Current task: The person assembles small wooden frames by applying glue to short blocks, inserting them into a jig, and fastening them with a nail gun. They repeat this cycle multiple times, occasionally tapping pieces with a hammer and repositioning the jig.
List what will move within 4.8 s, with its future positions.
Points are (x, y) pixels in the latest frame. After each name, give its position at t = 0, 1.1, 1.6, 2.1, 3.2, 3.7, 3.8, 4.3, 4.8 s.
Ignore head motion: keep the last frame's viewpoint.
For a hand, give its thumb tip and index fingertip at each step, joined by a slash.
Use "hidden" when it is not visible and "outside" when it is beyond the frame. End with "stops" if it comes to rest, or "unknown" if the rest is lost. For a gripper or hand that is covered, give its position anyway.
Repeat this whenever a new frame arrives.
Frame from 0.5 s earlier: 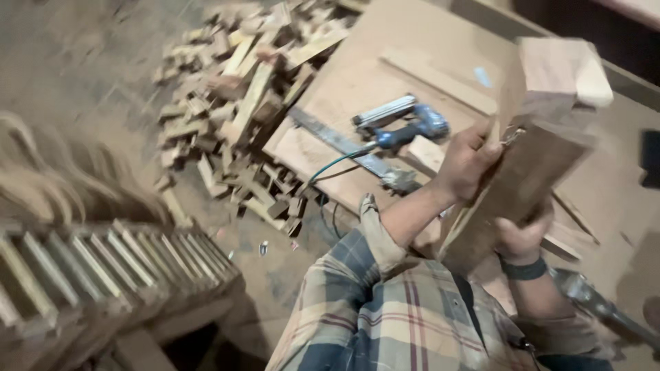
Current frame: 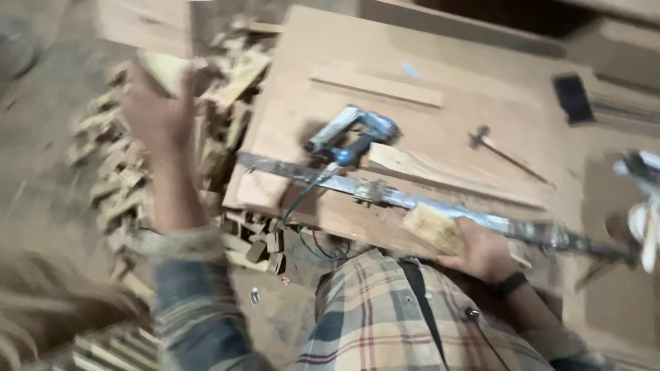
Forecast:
short slotted wooden block: (433, 228) (472, 249) (467, 267) (469, 258) (442, 250) stops
short slotted wooden block: hidden outside outside (502, 282) (472, 257) stops
wooden glue spreader stick: (650, 235) (650, 235) (650, 235) (650, 235) (650, 235) (655, 252) (653, 246) (640, 246) (646, 263)
left hand: (193, 71)/(141, 68) (482, 257)/(483, 231) (479, 285)/(473, 263) (473, 291)/(467, 235) (441, 267)/(453, 239) (440, 268)/(450, 243) (440, 268)/(450, 243) (433, 267)/(445, 240) (436, 271)/(448, 242)
right hand: (431, 257)/(447, 217) outside outside (502, 303)/(468, 256) (637, 271)/(658, 274) outside outside (651, 260)/(650, 255) outside/(657, 268)

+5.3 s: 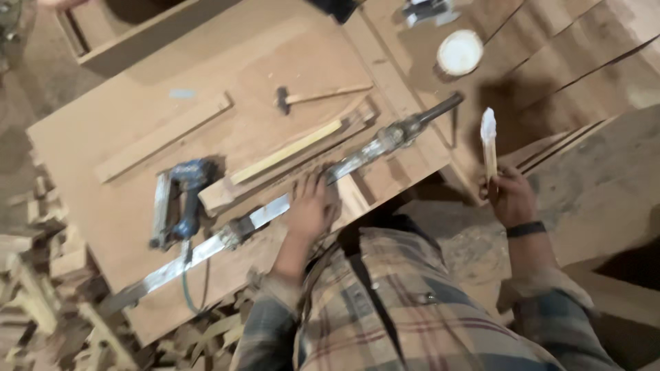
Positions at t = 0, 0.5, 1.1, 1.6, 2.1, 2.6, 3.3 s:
wooden glue spreader stick: (490, 153) (351, 254) (339, 249) (338, 245) (357, 261) (379, 223) (377, 223)
right hand: (494, 175)/(487, 167) (366, 275)/(364, 266) (356, 278)/(351, 262) (347, 277)/(348, 268) (370, 285)/(368, 268) (387, 241)/(387, 231) (387, 251)/(385, 235)

